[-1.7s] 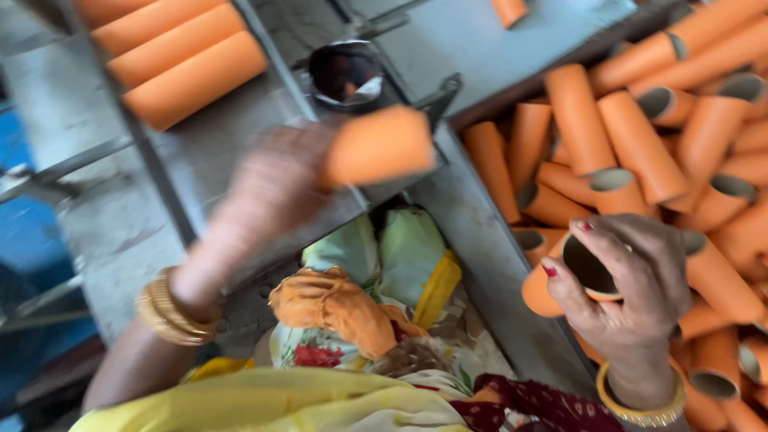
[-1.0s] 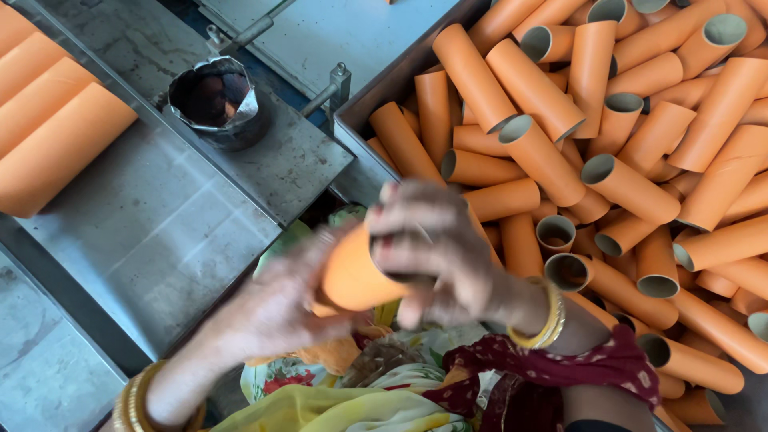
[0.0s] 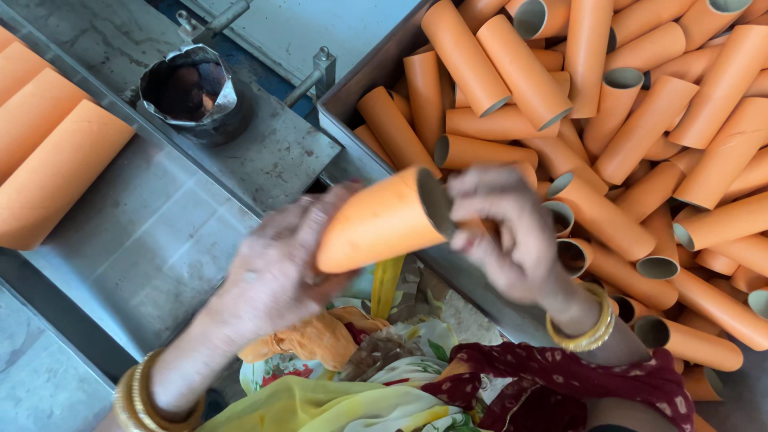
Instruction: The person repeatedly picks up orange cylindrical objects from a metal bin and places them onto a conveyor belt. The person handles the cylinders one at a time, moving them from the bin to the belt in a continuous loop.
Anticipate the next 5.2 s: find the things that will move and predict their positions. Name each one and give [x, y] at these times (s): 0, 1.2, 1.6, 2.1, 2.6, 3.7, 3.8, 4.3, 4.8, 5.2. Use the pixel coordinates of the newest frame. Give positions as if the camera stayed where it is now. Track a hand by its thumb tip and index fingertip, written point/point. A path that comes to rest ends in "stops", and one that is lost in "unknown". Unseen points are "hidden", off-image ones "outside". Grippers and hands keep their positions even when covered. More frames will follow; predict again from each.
orange cardboard tube: [384, 222] outside outside outside outside outside outside hidden hidden hidden
pair of orange cardboard tubes: hidden [344, 138] [133, 235] [63, 190] outside outside outside outside hidden hidden
pair of orange cardboard tubes: hidden hidden [461, 87] [465, 85] [449, 74] [11, 200] [9, 201] outside stops
pair of orange cardboard tubes: hidden hidden hidden hidden hidden [434, 114] [455, 133] [310, 194] [76, 243] [79, 244]
orange cardboard tube: hidden hidden hidden hidden hidden [485, 180] [485, 180] [485, 180] [485, 180] [539, 204]
left hand: [344, 266]/[341, 178] [76, 211]/[36, 187] [199, 272]/[125, 193] [129, 235]/[62, 181] [258, 260]/[218, 194] [107, 233]/[43, 187] [113, 231]/[49, 185] [157, 312]/[66, 245] [153, 275]/[63, 205] [172, 277]/[89, 177]
right hand: [473, 224]/[485, 194] [439, 126]/[422, 129] [209, 207]/[170, 199] [432, 130]/[427, 93] [523, 72]/[500, 54] [466, 118]/[452, 80] [491, 130]/[488, 100] [406, 190]/[399, 159] [310, 203]/[293, 169] [461, 198]/[453, 180]

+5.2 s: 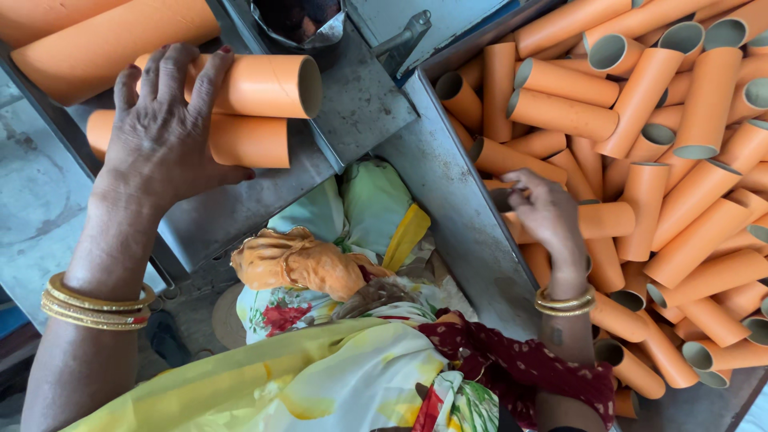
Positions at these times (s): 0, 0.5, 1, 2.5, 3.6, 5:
pair of orange cardboard tubes: [210, 110] [228, 109] [165, 55] outside outside hidden
orange cardboard tube: [576, 222] [598, 215] [612, 208] [186, 73] [162, 50] [162, 50]
orange cardboard tube: hidden hidden hidden [605, 193] [227, 116] [262, 11]
orange cardboard tube: hidden hidden [507, 191] [507, 191] [516, 194] [249, 60]
orange cardboard tube: [518, 163] [518, 163] [518, 163] [518, 163] [512, 160] [476, 247]
left hand: [246, 179]/[221, 53] [239, 181]/[209, 58] [187, 136]/[85, 29] [240, 162]/[209, 89] [219, 165]/[183, 111] [402, 302]/[408, 223]
right hand: [515, 195]/[512, 177] [685, 227]/[698, 213] [691, 248]/[709, 233] [641, 204]/[648, 188] [535, 165]/[556, 149] [467, 268]/[475, 256]

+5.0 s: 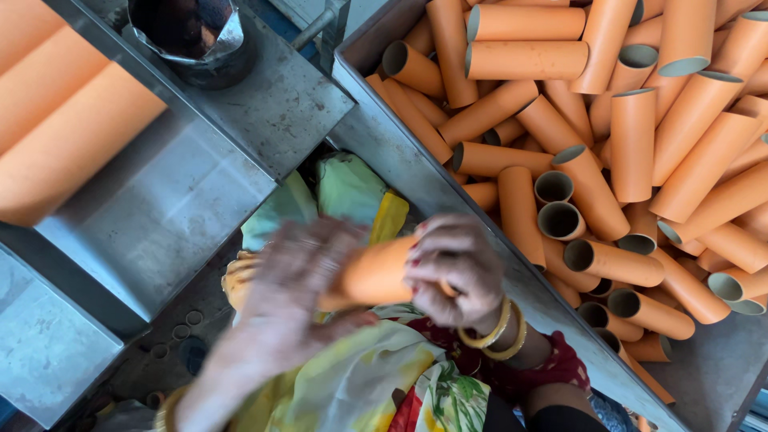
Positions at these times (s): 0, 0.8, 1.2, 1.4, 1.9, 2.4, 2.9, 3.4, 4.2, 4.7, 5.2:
orange cardboard tube: [384, 274] [127, 163] [39, 170] [39, 170] [39, 170] [39, 170] [39, 170] [39, 170] [39, 170] [39, 170] hidden
orange cardboard tube: [553, 188] [552, 189] [579, 165] [387, 269] [383, 286] [375, 309] [149, 192] [111, 182] [16, 196] outside outside
orange cardboard tube: [560, 221] [556, 220] [592, 229] [457, 327] [146, 200] [10, 133] stops
pair of orange cardboard tubes: hidden hidden hidden hidden hidden hidden [484, 102] [480, 96] [450, 66] [146, 231] [128, 196]
left hand: [362, 317]/[347, 236] [154, 226]/[103, 188] [196, 238]/[149, 187] [323, 348]/[296, 252] [187, 233]/[109, 162] [350, 342]/[351, 254] [168, 232]/[104, 172] [134, 224]/[72, 187] [92, 223]/[23, 194] [147, 281]/[57, 202] [178, 254]/[87, 192]
right hand: [410, 278]/[416, 264] [563, 214]/[557, 200] [653, 238]/[633, 204] [499, 311]/[484, 293] [443, 272]/[416, 265] [402, 289]/[386, 273] [493, 206]/[463, 165] [518, 90]/[518, 77] [510, 92]/[519, 80] [227, 168]/[209, 159] [469, 90]/[470, 65]

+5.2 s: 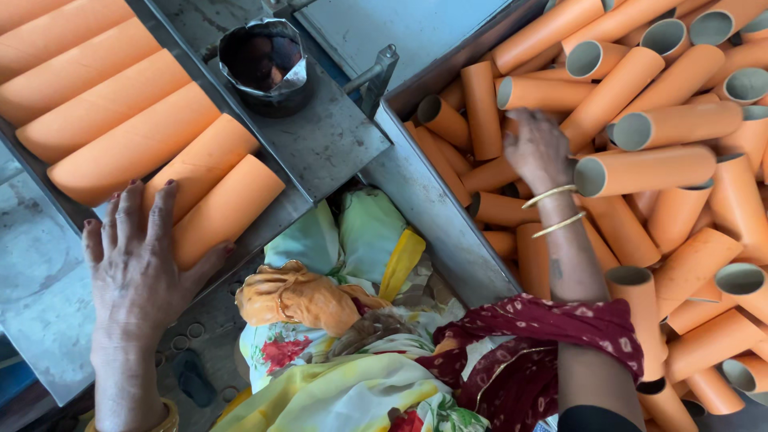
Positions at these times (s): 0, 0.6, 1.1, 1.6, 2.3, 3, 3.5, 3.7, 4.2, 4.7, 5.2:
pair of orange cardboard tubes: [204, 192] [202, 189] [160, 170] [160, 170] [160, 170] [160, 170] [160, 170] hidden hidden hidden hidden
orange cardboard tube: [494, 174] [510, 164] [458, 172] [211, 189] [171, 172] [173, 133] stops
orange cardboard tube: hidden hidden hidden hidden [638, 163] [371, 256] [193, 178] [208, 164] [177, 162] stops
orange cardboard tube: hidden hidden hidden hidden hidden [634, 228] [608, 207] [620, 196] [404, 243] [204, 189] [177, 175]
pair of orange cardboard tubes: hidden hidden hidden hidden hidden [521, 170] [521, 170] [521, 170] [521, 170] [509, 176] [564, 121]
left hand: [229, 249]/[166, 184] [224, 242]/[170, 187] [338, 283]/[303, 209] [212, 236]/[169, 166] [208, 217]/[169, 178] [337, 291]/[345, 223] [175, 227]/[138, 187] [208, 224]/[175, 179] [350, 285]/[357, 220] [192, 233]/[154, 184] [219, 230]/[180, 182]
right hand: [505, 137]/[509, 114] [527, 148]/[541, 121] [489, 226]/[486, 221] [516, 150]/[547, 103] [673, 139]/[675, 120] [490, 231]/[484, 201] [641, 237]/[668, 227] [642, 215]/[663, 199] [480, 248]/[482, 223] [537, 164]/[564, 138] [573, 139]/[589, 103]

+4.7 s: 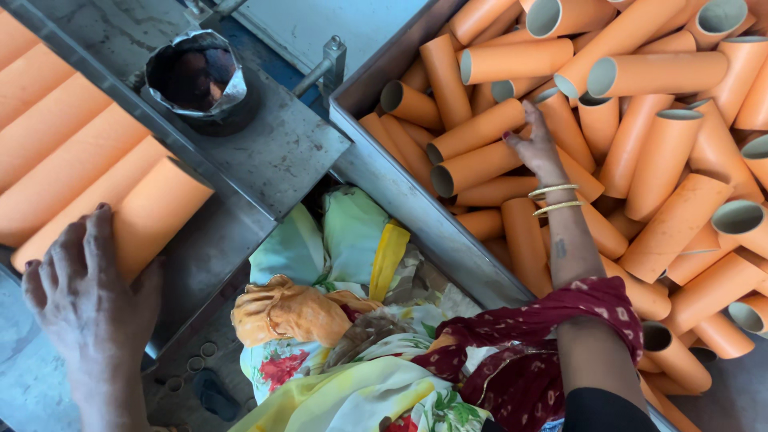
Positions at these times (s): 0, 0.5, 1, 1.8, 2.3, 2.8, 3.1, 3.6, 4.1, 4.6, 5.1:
orange cardboard tube: [150, 222] [106, 216] [77, 205] [77, 205] [77, 205] [77, 205] [77, 205] hidden hidden hidden hidden
pair of orange cardboard tubes: [480, 146] [504, 84] [182, 244] [157, 229] [96, 202] stops
orange cardboard tube: hidden hidden [486, 193] [493, 180] [578, 146] [243, 246] [175, 234] [70, 219] stops
orange cardboard tube: hidden hidden hidden hidden hidden [530, 147] [522, 140] [499, 170] [238, 252] [164, 245] [143, 252]
orange cardboard tube: hidden hidden hidden hidden hidden hidden hidden hidden hidden [518, 105] [595, 150]
orange cardboard tube: hidden hidden hidden hidden hidden hidden hidden hidden hidden [503, 146] [585, 194]
left hand: [158, 266]/[103, 225] [178, 259]/[124, 220] [267, 298]/[210, 230] [207, 267]/[155, 223] [288, 290]/[255, 229] [244, 291]/[206, 225] [181, 275]/[132, 234] [322, 300]/[288, 237] [245, 301]/[194, 236] [173, 287]/[121, 254] [195, 285]/[145, 254]
right hand: [506, 130]/[528, 97] [520, 101]/[525, 61] [251, 214]/[242, 182] [538, 197]/[530, 179] [593, 190]/[615, 187] [498, 158]/[516, 115] [505, 159]/[531, 108] [476, 200]/[545, 134] [491, 152]/[489, 122] [519, 156]/[518, 128] [641, 172]/[657, 143]

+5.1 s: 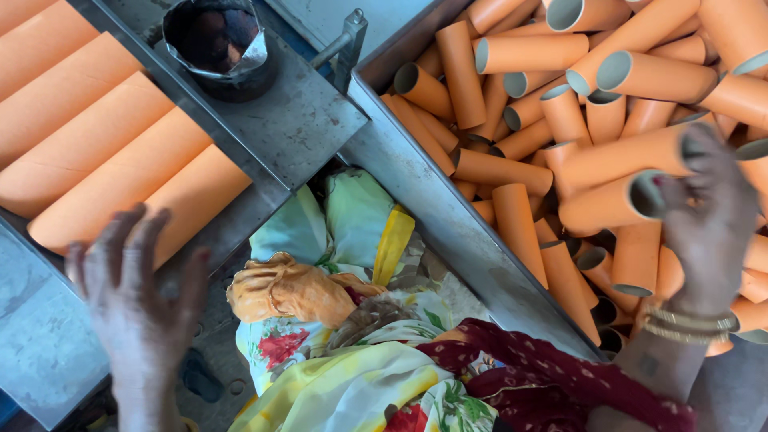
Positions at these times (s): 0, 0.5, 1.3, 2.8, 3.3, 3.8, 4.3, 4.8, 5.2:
orange cardboard tube: [630, 158] [359, 239] [476, 215] [132, 172] stops
orange cardboard tube: [612, 202] [381, 315] [137, 119] stops
orange cardboard tube: hidden hidden hidden [358, 249] [233, 239] [171, 209] stops
orange cardboard tube: [504, 172] [504, 172] [504, 172] [504, 172] [515, 176] [559, 123] [327, 249] [233, 225] [162, 222]
pair of orange cardboard tubes: hidden hidden hidden hidden hidden hidden hidden [538, 234] [621, 191]
left hand: [213, 251]/[169, 214] [375, 315]/[379, 270] [331, 291]/[306, 228] [331, 300]/[309, 230] [240, 272]/[188, 226] [273, 267]/[230, 212] [310, 290]/[291, 222] [234, 262]/[194, 212] [270, 272]/[238, 218]
right hand: [663, 189]/[682, 161] [449, 281]/[462, 264] [529, 272]/[543, 267] [431, 239]/[427, 174] [477, 168]/[471, 160] [616, 167]/[637, 169] [500, 213]/[499, 184] [530, 249]/[536, 241] [656, 227]/[671, 213]

